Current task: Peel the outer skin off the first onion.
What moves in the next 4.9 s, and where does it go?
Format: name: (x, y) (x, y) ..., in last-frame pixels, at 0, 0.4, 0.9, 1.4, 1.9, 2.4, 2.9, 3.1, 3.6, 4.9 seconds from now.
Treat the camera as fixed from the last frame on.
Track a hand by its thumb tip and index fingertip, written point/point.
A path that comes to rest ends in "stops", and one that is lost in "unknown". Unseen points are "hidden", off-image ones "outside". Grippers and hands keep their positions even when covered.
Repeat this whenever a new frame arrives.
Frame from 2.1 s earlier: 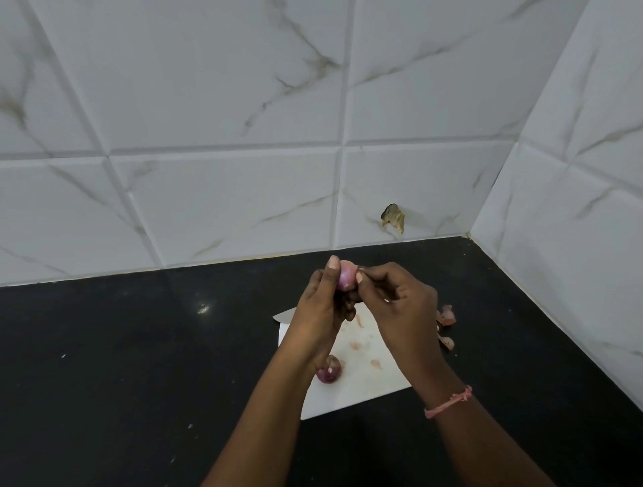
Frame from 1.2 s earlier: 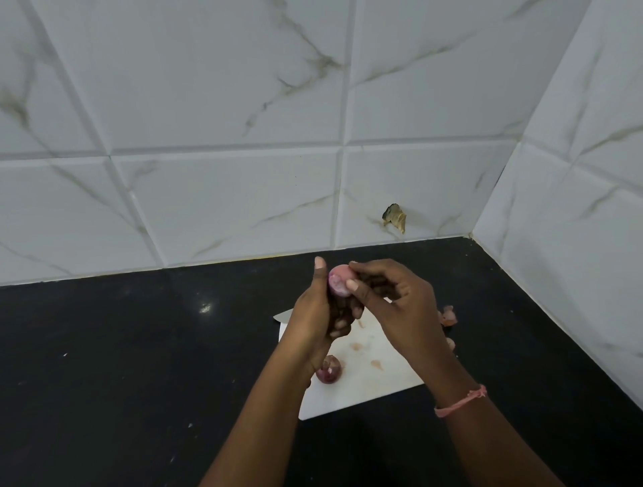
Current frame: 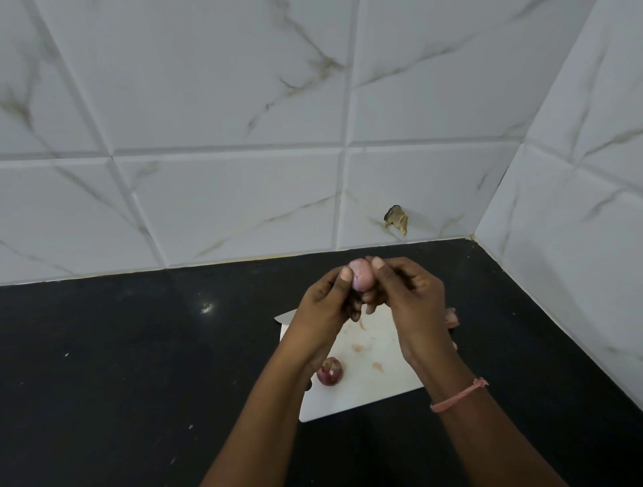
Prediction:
small pink onion: (361, 274) (361, 274) (353, 270) (352, 278) (351, 278) (348, 278) (345, 275) (344, 275) (348, 274) (355, 275)
left hand: (353, 268)/(370, 278) (350, 267)/(366, 277) (342, 257)/(368, 276) (335, 262)/(364, 278) (334, 263)/(366, 278) (332, 266)/(351, 286) (331, 260)/(363, 277) (327, 256)/(365, 274) (341, 259)/(363, 273) (352, 262)/(364, 267)
right hand: (372, 264)/(366, 264) (356, 279)/(350, 258) (356, 267)/(358, 256) (341, 293)/(363, 255) (344, 293)/(364, 263) (359, 277)/(355, 264) (363, 290)/(365, 290) (386, 297)/(376, 289) (355, 275)/(352, 260) (360, 272)/(354, 258)

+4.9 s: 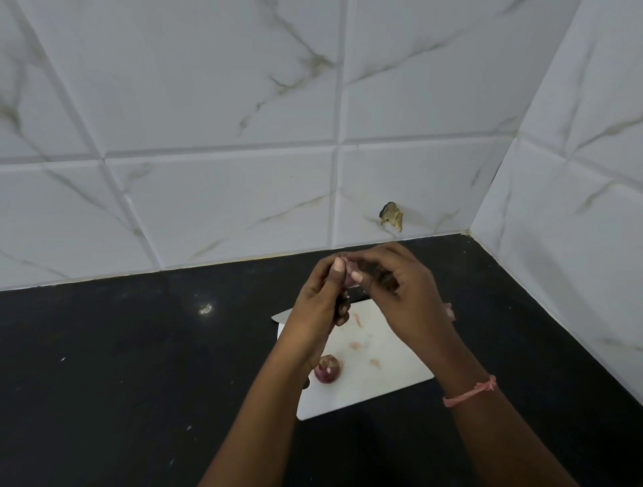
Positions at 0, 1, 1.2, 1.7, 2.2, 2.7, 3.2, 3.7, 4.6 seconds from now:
left hand: (345, 259)/(358, 264) (321, 254)/(347, 272) (327, 252)/(347, 267) (334, 254)/(347, 272) (327, 251)/(349, 280) (327, 263)/(359, 271) (328, 264)/(354, 284) (325, 263)/(354, 275) (334, 265)/(372, 276)
right hand: (353, 269)/(347, 255) (370, 272)/(370, 257) (344, 284)/(344, 263) (348, 285)/(345, 265) (357, 278)/(357, 277) (356, 278)/(365, 265) (354, 283)/(346, 269) (352, 273)/(357, 270) (348, 266)/(353, 267)

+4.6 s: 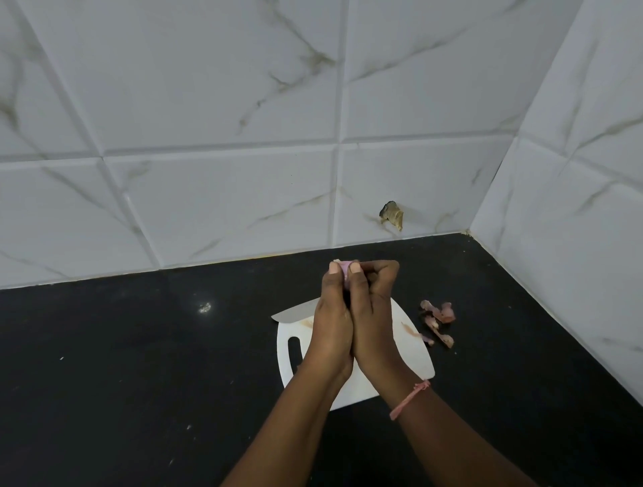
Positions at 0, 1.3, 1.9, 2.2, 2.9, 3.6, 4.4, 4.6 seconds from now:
small pink onion: (345, 271) (338, 274) (336, 284) (338, 288) (339, 279) (338, 279) stops
left hand: (335, 265)/(373, 276) (336, 270)/(347, 264) (334, 276)/(345, 267) (328, 282)/(342, 281) (335, 276)/(345, 272) (336, 276)/(343, 270) (322, 263)/(338, 278) (315, 261)/(350, 280)
right hand: (348, 266)/(353, 267) (345, 281)/(343, 271) (336, 294)/(341, 257) (341, 299)/(342, 264) (347, 293)/(354, 273) (348, 281)/(352, 259) (353, 297)/(354, 294) (374, 288)/(366, 281)

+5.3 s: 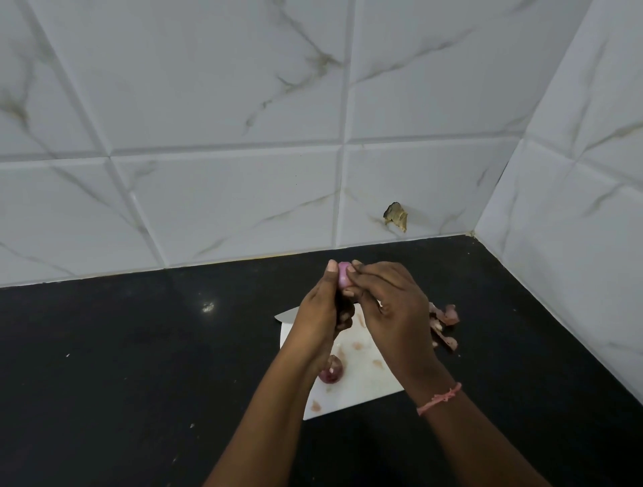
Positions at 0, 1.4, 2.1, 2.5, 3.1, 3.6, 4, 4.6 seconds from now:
left hand: (335, 262)/(361, 279) (340, 266)/(352, 277) (339, 265)/(352, 278) (331, 269)/(349, 284) (321, 262)/(358, 278) (333, 261)/(349, 274) (339, 270)/(349, 272) (338, 271)/(349, 270)
right hand: (356, 281)/(353, 265) (346, 287)/(354, 262) (355, 285)/(355, 277) (369, 287)/(364, 284) (354, 287)/(355, 261) (382, 280)/(374, 270) (352, 279)/(353, 257) (355, 273)/(360, 260)

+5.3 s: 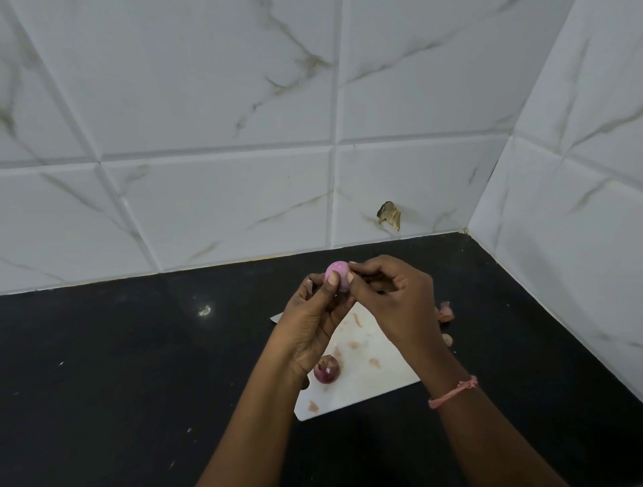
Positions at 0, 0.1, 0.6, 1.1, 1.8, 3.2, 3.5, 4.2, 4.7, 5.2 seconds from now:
left hand: (336, 275)/(341, 277) (335, 275)/(343, 277) (331, 269)/(348, 269) (339, 275)/(351, 277) (337, 271)/(355, 272) (339, 276)/(355, 277) (333, 270)/(355, 273) (326, 265)/(358, 277) (329, 261)/(359, 278) (328, 275)/(359, 279)
right hand: (346, 274)/(350, 267) (349, 273)/(352, 268) (344, 274)/(350, 262) (354, 273)/(358, 271) (380, 262)/(375, 249) (360, 271)/(358, 272) (381, 274)/(375, 273) (337, 297)/(336, 262) (344, 300)/(344, 264) (344, 298)/(344, 264)

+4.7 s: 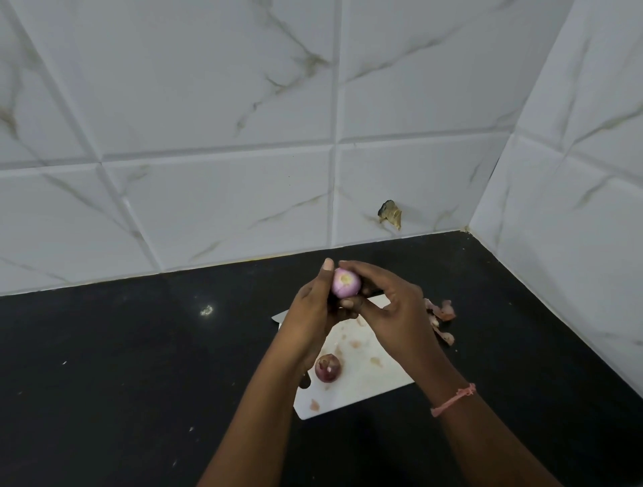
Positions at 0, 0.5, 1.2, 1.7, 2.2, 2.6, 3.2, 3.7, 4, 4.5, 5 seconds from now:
small pink onion: (346, 282) (343, 282) (343, 282) (340, 286) (347, 278) (340, 269) (336, 270) (337, 273) (342, 277) (335, 270) (344, 272)
left hand: (330, 260)/(359, 277) (329, 274)/(359, 278) (325, 275)/(353, 275) (323, 273)/(351, 277) (326, 271)/(349, 272) (331, 265)/(338, 263) (329, 265)/(336, 262) (332, 268)/(336, 267) (332, 269)/(339, 276) (320, 260)/(336, 265) (328, 259)/(350, 265)
right hand: (345, 299)/(344, 263) (345, 297)/(344, 262) (343, 297)/(345, 261) (341, 301)/(340, 266) (349, 297)/(345, 259) (351, 280)/(352, 255) (347, 278)/(347, 256) (350, 280)/(351, 266) (359, 274)/(354, 266) (404, 265)/(399, 263) (347, 272)/(347, 258)

